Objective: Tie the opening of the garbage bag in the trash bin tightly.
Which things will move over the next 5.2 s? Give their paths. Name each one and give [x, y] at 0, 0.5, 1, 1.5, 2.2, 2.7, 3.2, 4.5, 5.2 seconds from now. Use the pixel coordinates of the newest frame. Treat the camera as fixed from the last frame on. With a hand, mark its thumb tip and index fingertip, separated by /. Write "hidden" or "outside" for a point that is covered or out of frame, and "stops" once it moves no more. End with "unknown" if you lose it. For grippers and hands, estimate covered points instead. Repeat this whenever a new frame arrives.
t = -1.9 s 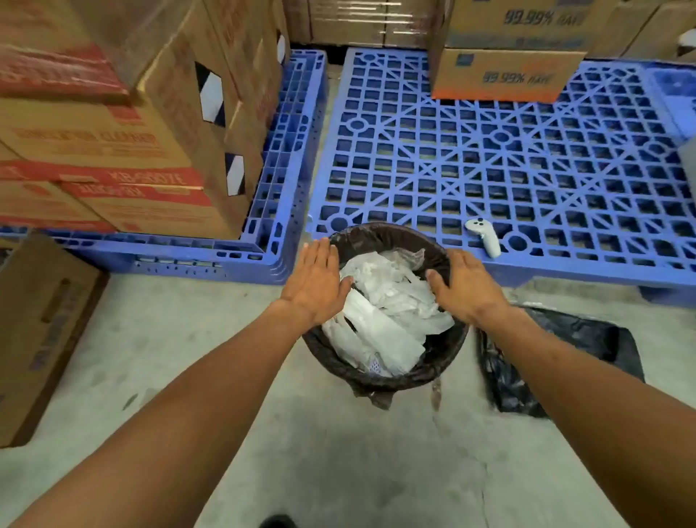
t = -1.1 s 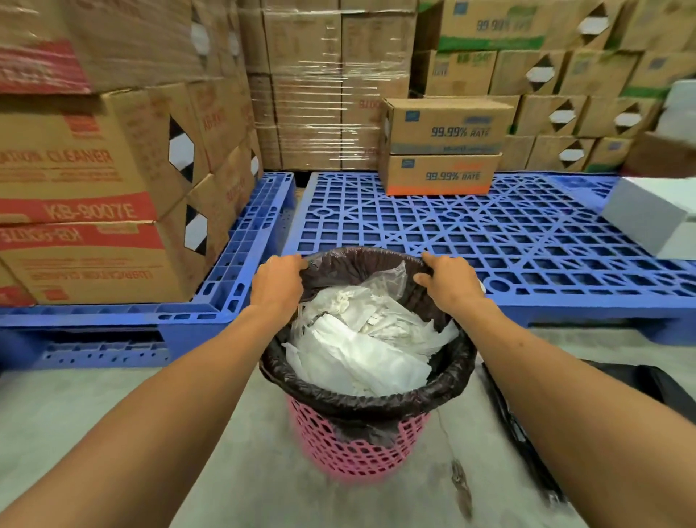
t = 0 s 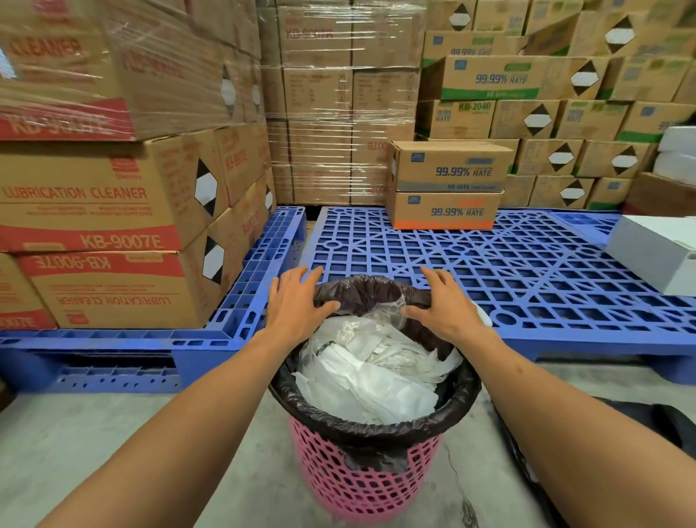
black garbage bag filled with white waste: [374, 365] [375, 364] [377, 366] [373, 371] [371, 366] [373, 365] [373, 363] [359, 364] [375, 363]
left hand: [334, 300]/[319, 269] [315, 292]/[320, 291] [337, 280]/[322, 268] [338, 284]/[340, 283] [317, 332]/[300, 285] [294, 317]/[294, 310] [308, 307]/[279, 314] [287, 275]/[238, 283] [316, 277]/[313, 271]
right hand: [402, 307]/[422, 269] [431, 297]/[411, 292] [413, 283]/[416, 276] [403, 287]/[398, 286] [415, 338]/[419, 281] [448, 322]/[445, 318] [427, 332]/[443, 277] [380, 279]/[377, 268] [396, 281]/[407, 284]

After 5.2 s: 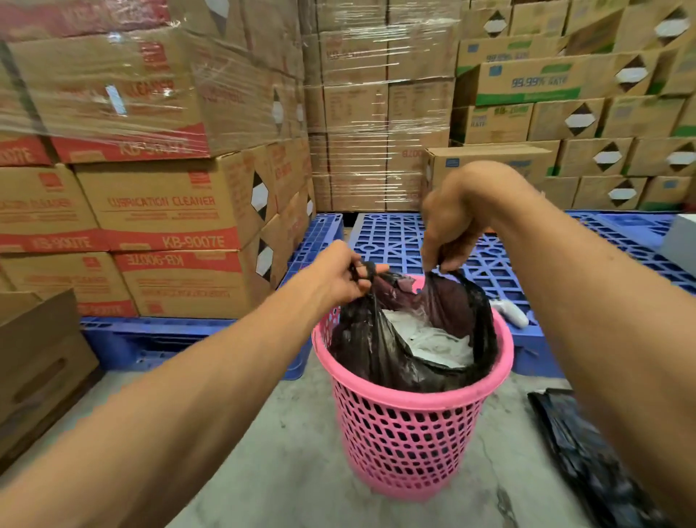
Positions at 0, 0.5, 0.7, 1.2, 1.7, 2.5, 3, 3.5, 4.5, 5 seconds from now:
black garbage bag filled with white waste: [411, 337] [424, 341] [419, 345] [418, 359] [418, 357] [421, 348] [412, 347] [410, 356] [423, 357] [421, 354]
left hand: [359, 267]/[357, 261] [377, 250]/[431, 284] [434, 315]/[435, 309] [399, 338]/[404, 334] [398, 317]/[385, 310] [398, 293]/[404, 292] [402, 295]/[405, 299] [346, 346]/[352, 352] [407, 330]/[389, 338] [392, 347]/[376, 355]
right hand: [430, 267]/[439, 268] [404, 260]/[402, 261] [409, 264]/[407, 261] [359, 296]/[352, 300] [395, 291]/[398, 300] [412, 292]/[410, 296] [418, 296]/[422, 300] [465, 313]/[468, 316] [425, 331]/[422, 326] [441, 335]/[442, 335]

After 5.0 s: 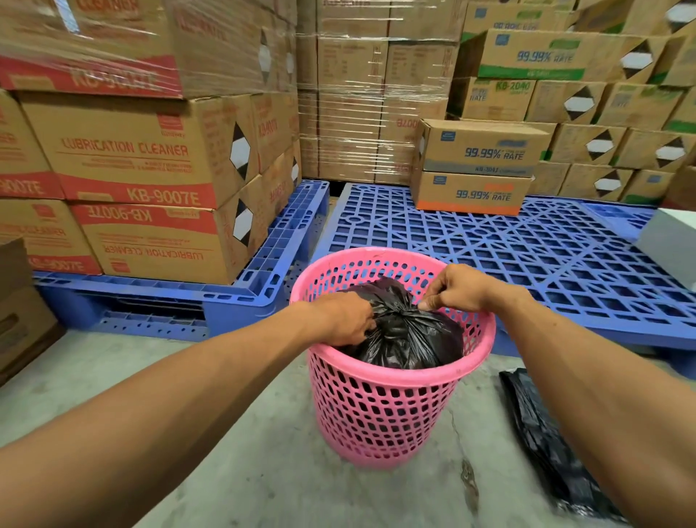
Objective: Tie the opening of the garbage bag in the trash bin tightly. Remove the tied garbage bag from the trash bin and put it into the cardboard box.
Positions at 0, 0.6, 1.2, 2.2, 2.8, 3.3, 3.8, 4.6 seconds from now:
black garbage bag filled with white waste: [402, 331] [400, 338] [406, 335] [413, 335] [395, 336] [362, 335] [373, 330] outside
left hand: [373, 322]/[356, 329] [419, 315]/[403, 310] [392, 284]/[387, 268] [380, 291]/[383, 291] [364, 314]/[364, 324] [337, 287]/[312, 261] [332, 276]/[311, 258] [319, 84]/[288, 112]
right hand: [424, 313]/[425, 312] [405, 268]/[415, 276] [401, 269]/[403, 276] [396, 289]/[393, 290] [403, 314]/[403, 316] [359, 315]/[384, 291] [375, 277]/[388, 282] [388, 63]/[428, 59]

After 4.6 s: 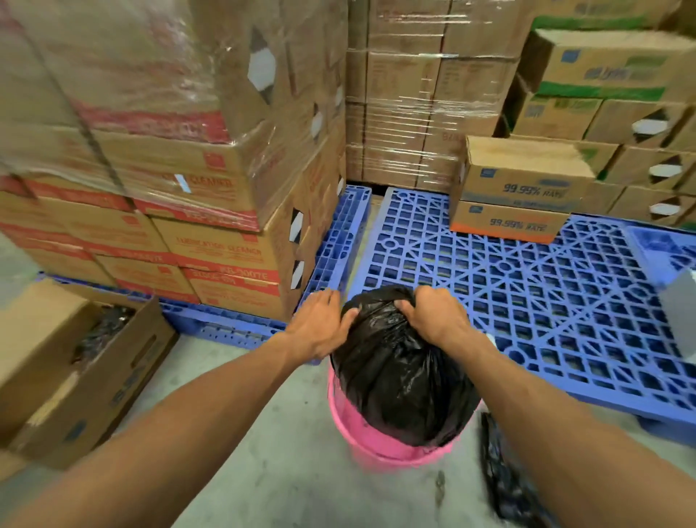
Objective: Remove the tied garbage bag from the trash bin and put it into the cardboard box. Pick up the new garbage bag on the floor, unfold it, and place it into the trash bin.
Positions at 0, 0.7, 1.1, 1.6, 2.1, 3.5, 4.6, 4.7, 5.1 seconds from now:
black garbage bag filled with white waste: [402, 368] [377, 338] [292, 343] [192, 350] [141, 360] [59, 383] [59, 383] [59, 383] hidden
left hand: [353, 308]/[333, 303] [164, 130]/[137, 158] outside outside outside outside [445, 233]/[412, 230] [502, 250]/[459, 251] [606, 385]/[550, 364]
right hand: [397, 301]/[420, 315] [281, 95]/[341, 118] [15, 117]/[96, 145] outside outside outside [546, 269]/[575, 283] [611, 291]/[627, 301] outside

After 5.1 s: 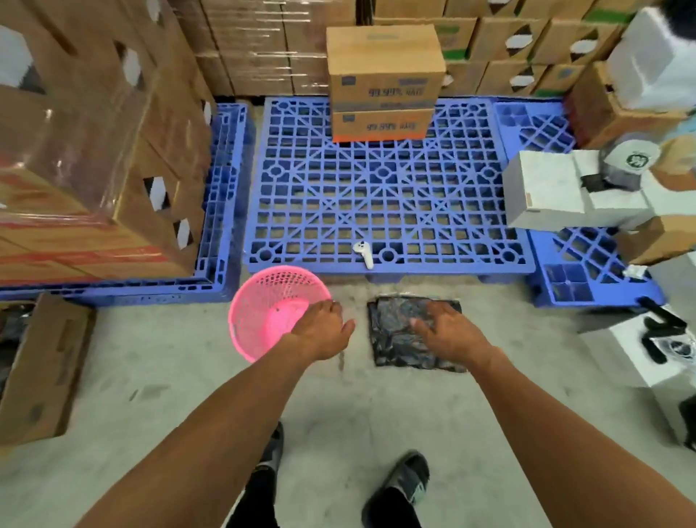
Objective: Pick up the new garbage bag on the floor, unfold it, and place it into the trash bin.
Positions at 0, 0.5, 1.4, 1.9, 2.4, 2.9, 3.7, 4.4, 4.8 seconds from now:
new empty black garbage bag: [413, 332] [413, 332] [413, 333] [408, 333] [401, 311] [358, 287] [287, 328] [287, 309] [277, 314]
left hand: [351, 317]/[333, 304] [395, 343]/[386, 321] [402, 341]/[399, 316] [397, 328]/[399, 324] [388, 304]/[390, 300] [340, 285]/[341, 281] [263, 329]/[264, 320] [263, 305]/[263, 301] [246, 316]/[223, 316]
right hand: [412, 319]/[424, 305] [428, 345]/[437, 331] [417, 346]/[428, 320] [420, 335]/[423, 327] [416, 314]/[420, 304] [377, 287]/[377, 278] [291, 324]/[295, 313] [303, 290]/[308, 284] [307, 313]/[305, 295]

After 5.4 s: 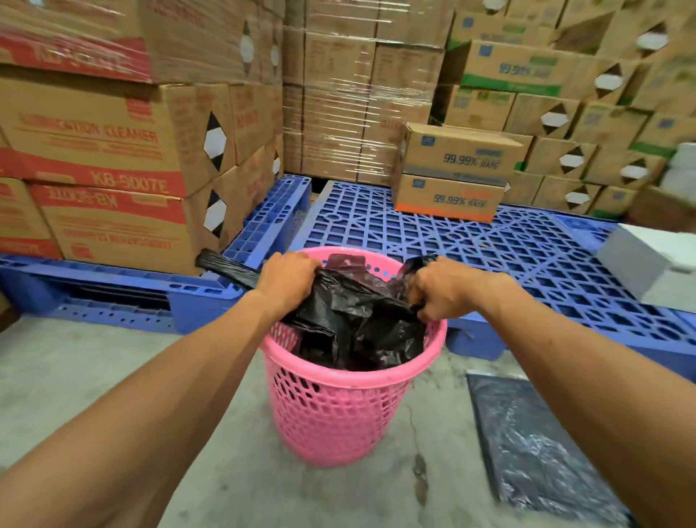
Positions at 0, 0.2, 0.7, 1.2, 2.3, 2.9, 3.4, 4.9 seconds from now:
new empty black garbage bag: [350, 310] [351, 312] [356, 313] [359, 301] [358, 307] [341, 291] [346, 300] [356, 301]
left hand: [312, 268]/[319, 262] [316, 262]/[322, 257] [358, 279]/[321, 304] [305, 320]/[309, 256] [328, 300]/[333, 268] [324, 280]/[319, 241] [321, 282]/[322, 244] [292, 283]/[296, 290]
right hand: [424, 313]/[432, 305] [426, 306]/[440, 305] [442, 301]/[460, 301] [439, 314]/[436, 292] [375, 342]/[376, 263] [355, 290]/[355, 252] [369, 283]/[374, 248] [435, 266]/[416, 278]

